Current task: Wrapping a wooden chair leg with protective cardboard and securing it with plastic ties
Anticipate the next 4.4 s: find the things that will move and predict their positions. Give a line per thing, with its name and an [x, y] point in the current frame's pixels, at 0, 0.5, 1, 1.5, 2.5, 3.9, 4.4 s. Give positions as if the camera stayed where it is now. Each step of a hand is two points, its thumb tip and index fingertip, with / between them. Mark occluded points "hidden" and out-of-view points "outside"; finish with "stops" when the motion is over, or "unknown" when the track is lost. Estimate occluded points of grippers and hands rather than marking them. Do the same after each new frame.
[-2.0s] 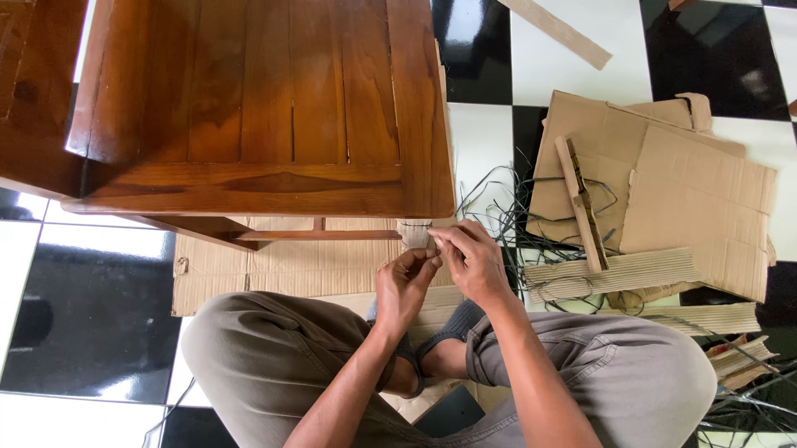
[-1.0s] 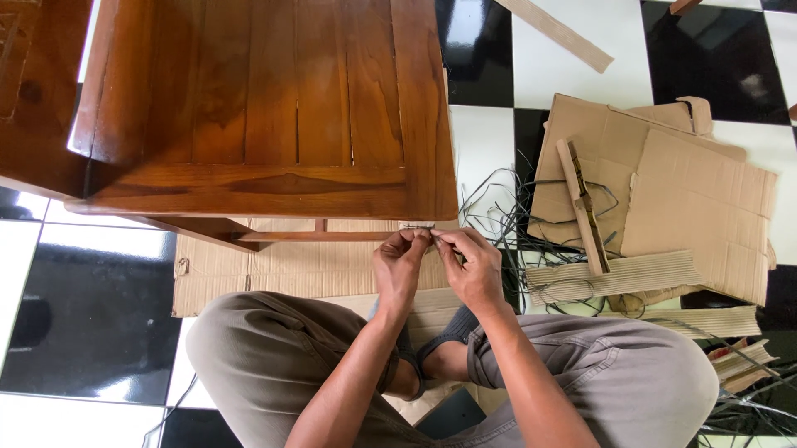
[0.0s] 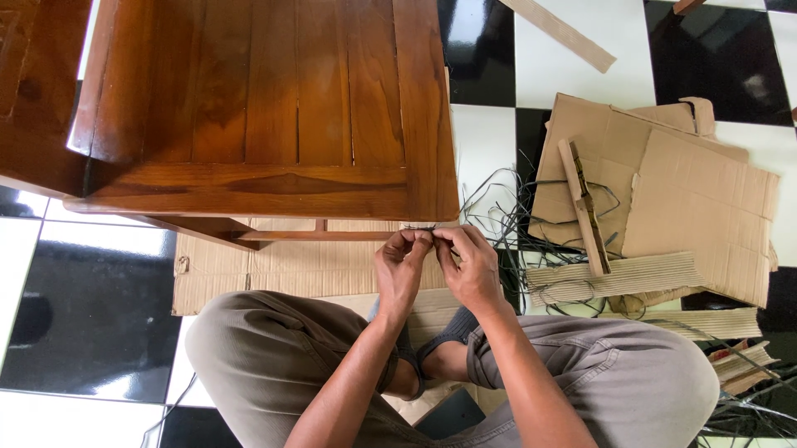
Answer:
left hand: [427, 239]/[432, 241] [427, 241]/[430, 236] [421, 240]/[423, 235] [414, 241]/[418, 235] [418, 236]/[418, 242] [441, 263]/[404, 234] [441, 267]/[404, 238]
right hand: [437, 237]/[432, 233] [438, 239]/[433, 234] [443, 234]/[437, 229] [453, 226]/[455, 227] [453, 232]/[458, 239] [459, 280]/[461, 273] [484, 276]/[490, 269]

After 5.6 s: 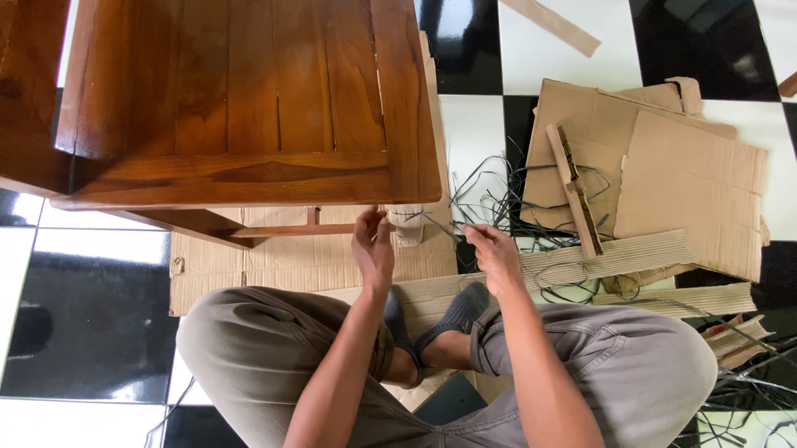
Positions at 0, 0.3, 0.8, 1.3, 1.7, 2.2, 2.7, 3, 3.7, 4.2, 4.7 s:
thin black plastic tie: [458, 227] [448, 198] [440, 198] [389, 224] [415, 246] [430, 250] [435, 255] [435, 253] [405, 241] [405, 236] [420, 237]
left hand: [386, 220]/[378, 207] [383, 203]/[385, 192] [381, 199]/[376, 201] [383, 233]/[388, 240] [406, 244]/[410, 248] [426, 245]/[424, 248] [428, 245]/[425, 247] [429, 246]/[426, 245] [426, 245]/[429, 247] [423, 242]/[422, 241] [427, 238]/[430, 238]
right hand: [467, 229]/[467, 225] [445, 200]/[448, 200] [436, 195]/[434, 190] [438, 222]/[437, 228] [437, 238]/[436, 252] [434, 257]/[430, 265] [445, 253]/[443, 250] [449, 240]/[446, 243] [406, 241]/[408, 240] [403, 244]/[401, 240] [425, 241]/[422, 239]

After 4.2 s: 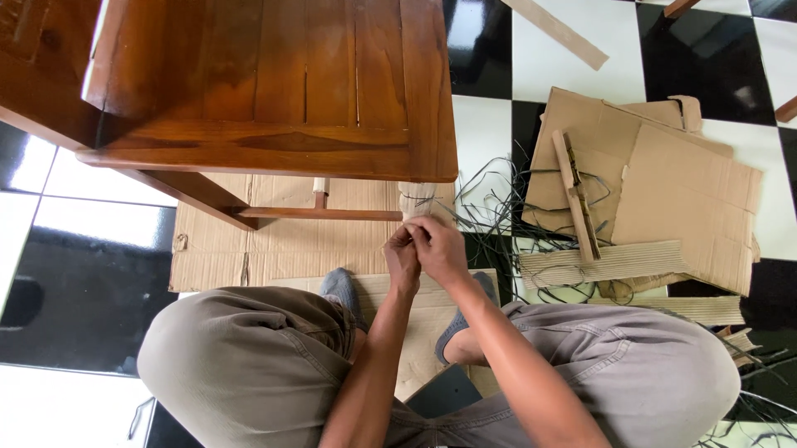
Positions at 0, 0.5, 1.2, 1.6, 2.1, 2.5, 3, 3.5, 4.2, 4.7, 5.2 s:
thin black plastic tie: [408, 220] [424, 222] [417, 214] [411, 212] [417, 214] [418, 215] [421, 217] [430, 218] [429, 219] [426, 215] [423, 214]
right hand: [407, 227]/[405, 223] [429, 225]/[425, 223] [429, 215]/[426, 216] [418, 218]/[412, 215] [425, 217]/[420, 214] [435, 227]/[427, 221] [439, 229]/[429, 222] [444, 223]/[435, 216] [438, 224]/[438, 223] [436, 220]/[435, 221] [435, 220]/[439, 215]

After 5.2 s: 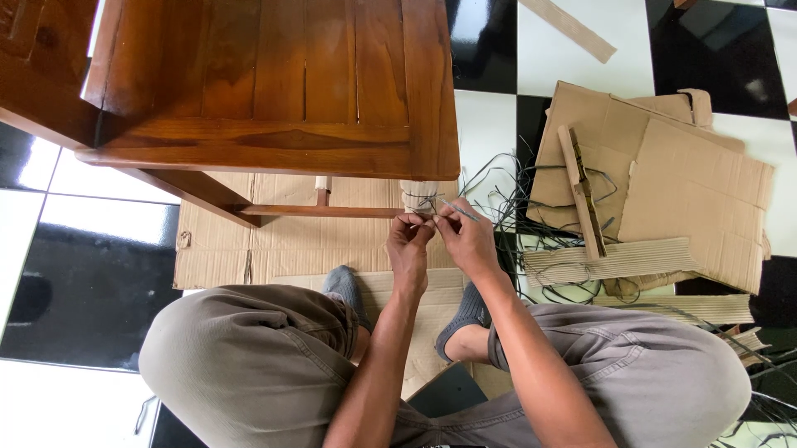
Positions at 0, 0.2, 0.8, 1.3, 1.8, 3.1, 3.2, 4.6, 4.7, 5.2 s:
left hand: [433, 223]/[421, 222] [433, 224]/[421, 222] [433, 227]/[422, 212] [432, 225]/[426, 216] [428, 225]/[427, 226] [419, 231]/[431, 225] [419, 232]/[430, 227] [436, 230]/[440, 221] [436, 231]/[442, 223] [433, 239]/[442, 233]
right hand: [437, 219]/[441, 215] [435, 220]/[433, 219] [443, 222]/[440, 224] [442, 221]/[440, 224] [442, 223]/[439, 219] [452, 202]/[454, 206] [451, 201]/[453, 204] [440, 219]/[441, 219] [440, 213]/[446, 216] [430, 218]/[433, 218]

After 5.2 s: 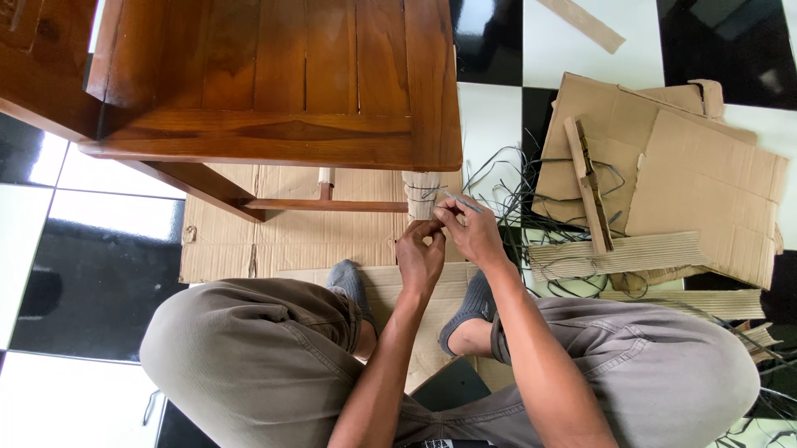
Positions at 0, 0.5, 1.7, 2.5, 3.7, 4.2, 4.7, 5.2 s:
thin black plastic tie: [435, 217] [437, 219] [433, 208] stops
left hand: [438, 233]/[448, 227] [435, 239]/[445, 230] [432, 209]/[434, 211] [431, 205]/[429, 211] stops

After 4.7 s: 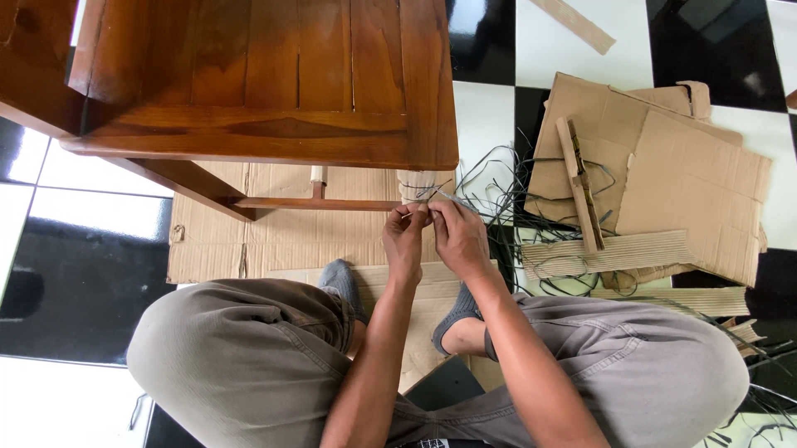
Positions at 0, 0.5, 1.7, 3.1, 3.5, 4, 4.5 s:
left hand: [424, 206]/[422, 208] [427, 207]/[423, 208] [407, 200]/[407, 207] [427, 211]/[425, 220] [430, 222]/[427, 229] [444, 244]/[441, 241] [445, 248]/[443, 246]
right hand: [435, 214]/[427, 207] [433, 213]/[426, 209] [456, 198]/[463, 193] [492, 244]/[493, 240] [486, 258]/[485, 249] [486, 253]/[483, 246] [489, 242]/[484, 232]

